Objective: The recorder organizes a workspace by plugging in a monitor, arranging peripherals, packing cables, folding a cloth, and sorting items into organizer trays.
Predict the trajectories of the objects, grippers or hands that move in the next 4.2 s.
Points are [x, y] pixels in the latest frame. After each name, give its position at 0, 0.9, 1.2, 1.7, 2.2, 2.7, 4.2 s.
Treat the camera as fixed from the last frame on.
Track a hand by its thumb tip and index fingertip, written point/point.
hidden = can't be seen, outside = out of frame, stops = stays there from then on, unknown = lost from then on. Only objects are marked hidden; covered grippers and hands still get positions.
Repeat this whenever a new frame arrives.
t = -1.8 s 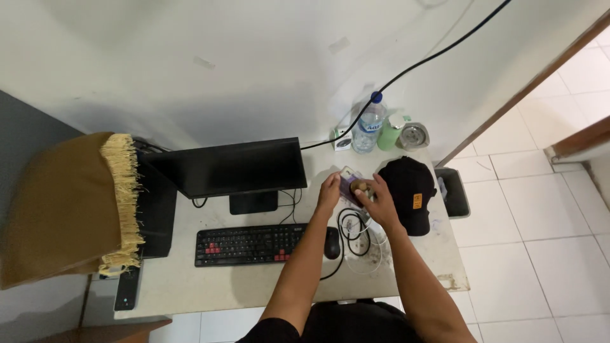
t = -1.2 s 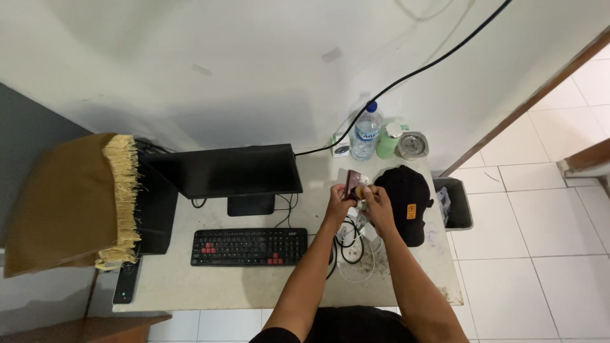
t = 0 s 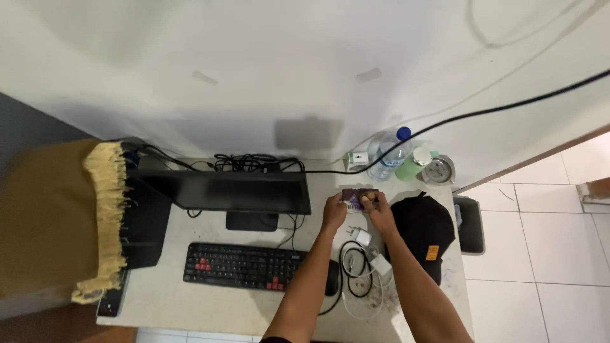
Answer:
purple box with a small brown round item on top: [359, 199] [356, 186] [353, 189] [344, 194] stops
left hand: [343, 203]/[350, 194] [347, 191]/[341, 181] [343, 194]/[338, 184] [328, 195]/[328, 193] [321, 223]/[325, 223] [334, 250]/[337, 245] [317, 298]/[297, 281]
right hand: [364, 197]/[367, 194] [354, 192]/[369, 178] [357, 199]/[371, 184] [363, 204]/[370, 199] [365, 234]/[366, 227] [389, 270]/[386, 262] [369, 286]/[362, 291]

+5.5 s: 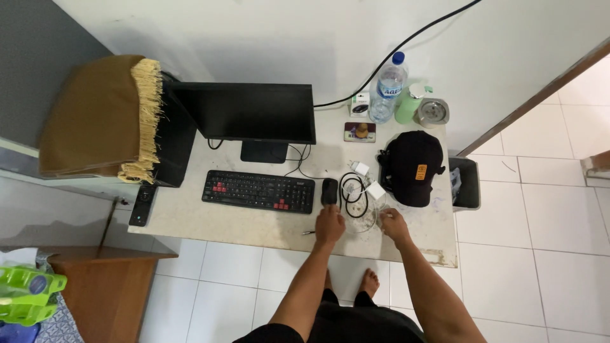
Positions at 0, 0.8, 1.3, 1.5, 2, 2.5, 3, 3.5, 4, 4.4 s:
white charging cable: [363, 219] [374, 219] [366, 201] [370, 192] [376, 185] [383, 176] [369, 170] [372, 179] [359, 184] [367, 193]
left hand: [340, 214]/[338, 210] [376, 227]/[377, 220] [352, 205]/[348, 199] [350, 198]/[352, 201] [356, 191]/[371, 196] [365, 177]/[375, 176] [342, 172]/[350, 173] [345, 178]/[347, 187] [314, 173]/[320, 178] [326, 177]/[329, 189]
right hand: [380, 213]/[380, 213] [378, 212]/[375, 215] [378, 194]/[375, 196] [382, 188]/[379, 191] [394, 185]/[390, 187] [406, 183]/[401, 180] [395, 185]/[388, 185] [404, 182]/[393, 183] [399, 183]/[396, 188] [402, 171]/[400, 173]

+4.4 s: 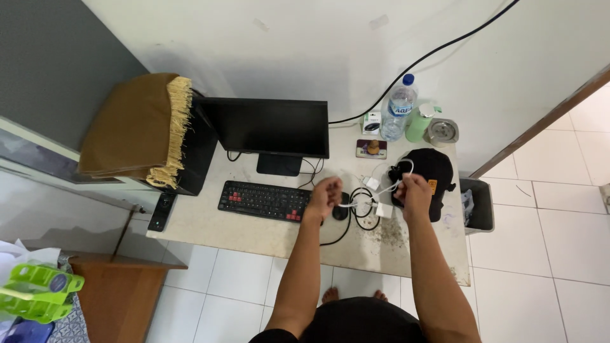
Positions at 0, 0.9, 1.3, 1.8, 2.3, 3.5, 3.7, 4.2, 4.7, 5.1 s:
white charging cable: [372, 195] [361, 187] [360, 178] [360, 184] [363, 191] [345, 199] [338, 188] [339, 179] [352, 192] [377, 190]
left hand: [334, 178]/[336, 189] [350, 185]/[364, 188] [355, 181]/[365, 179] [360, 187]/[360, 173] [332, 173]/[338, 163] [339, 176]/[346, 189] [330, 173]/[337, 179] [319, 173]/[325, 186] [330, 180]/[342, 184] [367, 196]/[373, 194]
right hand: [405, 174]/[404, 177] [376, 180]/[372, 175] [370, 186]/[365, 179] [374, 188]/[373, 182] [389, 183]/[381, 188] [356, 197]/[345, 186] [361, 201]/[349, 184] [353, 202]/[344, 208] [365, 194]/[358, 197] [382, 200]/[375, 197]

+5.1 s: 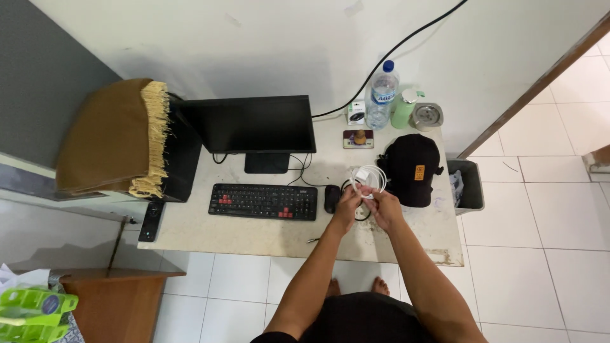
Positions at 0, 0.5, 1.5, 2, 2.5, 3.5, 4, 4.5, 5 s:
white charging cable: [368, 181] [344, 188] [349, 185] [355, 189] [340, 199] [350, 219] stops
black cable: [360, 210] [360, 210] [360, 210] [360, 210] [360, 210] [360, 210] [338, 135] [324, 143] [270, 121]
black baseball cap with orange patch: [412, 169] [412, 169] [388, 172] [353, 188] [350, 201] [361, 216] [365, 214] [364, 212] [353, 216]
left hand: [358, 188]/[365, 186] [332, 188]/[340, 189] [330, 182]/[339, 182] [342, 180]/[348, 178] [328, 184]/[324, 188] [345, 213]/[345, 213] [346, 215]/[342, 216] [344, 213]/[342, 207] [340, 194]/[340, 199]
right hand: [374, 190]/[367, 188] [405, 214]/[424, 184] [409, 189]/[399, 187] [385, 198]/[377, 197] [383, 207]/[374, 210] [363, 188]/[365, 188] [357, 189]/[354, 182] [353, 186]/[350, 179] [352, 171]/[352, 167]

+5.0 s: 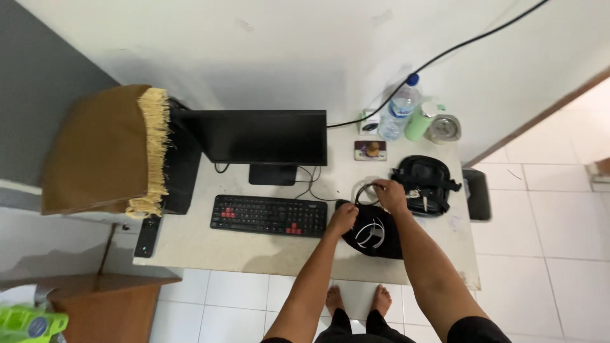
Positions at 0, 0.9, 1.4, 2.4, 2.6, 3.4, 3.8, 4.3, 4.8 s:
black cable: [368, 193] [412, 165] [408, 159] [397, 161] [365, 139] [382, 200] [381, 184] [372, 183] [367, 182]
black baseball cap with orange patch: [374, 232] [381, 252] stops
left hand: [358, 207]/[357, 211] [375, 183]/[372, 168] [394, 166]/[393, 171] [376, 153]/[384, 159] [342, 138]/[349, 142] [377, 187]/[382, 205] [361, 165]/[371, 179] [351, 176]/[360, 182] [349, 174]/[363, 166]
right hand: [374, 185]/[373, 181] [427, 167]/[428, 159] [429, 161]/[424, 153] [421, 165]/[409, 157] [401, 190]/[399, 177] [416, 167]/[411, 170] [406, 180]/[392, 186] [390, 184]/[383, 181] [390, 192]/[384, 185]

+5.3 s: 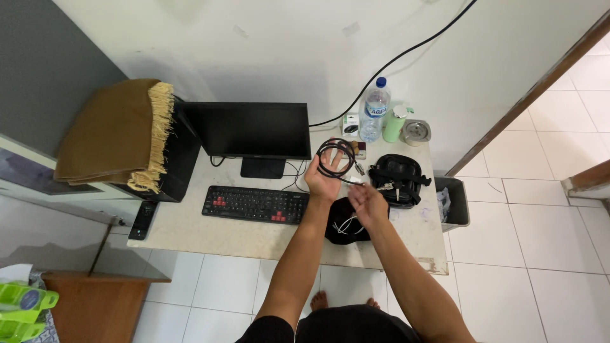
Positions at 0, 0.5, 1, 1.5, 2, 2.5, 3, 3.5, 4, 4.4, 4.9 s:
black cable: [335, 158] [355, 178] [377, 195] [379, 225] [357, 221] hidden hidden hidden hidden hidden hidden
black baseball cap with orange patch: [351, 222] [351, 222] [355, 220] [363, 216] [362, 214] [361, 215] [393, 210] [400, 213] [412, 199] stops
white charger plug: [361, 180] [361, 180] [361, 180] [361, 180] [361, 180] [361, 180] [361, 180] [361, 180] [361, 180] [361, 180] [382, 172]
left hand: [315, 155]/[324, 158] [338, 165]/[344, 172] [345, 201]/[340, 194] [337, 211]/[335, 211] [332, 216]/[331, 212] [338, 213]/[333, 213] [362, 237]/[354, 222] [380, 232]/[373, 228] [365, 204]/[366, 208] [362, 200]/[375, 206] [355, 185]/[365, 185]
right hand: [368, 183]/[362, 183] [379, 166]/[362, 166] [385, 201]/[380, 199] [379, 220]/[376, 222] [363, 215]/[375, 215] [397, 221]/[414, 228] [424, 200]/[430, 191] [418, 203]/[426, 194] [382, 191]/[382, 186] [368, 204]/[378, 203] [375, 196]/[378, 188]

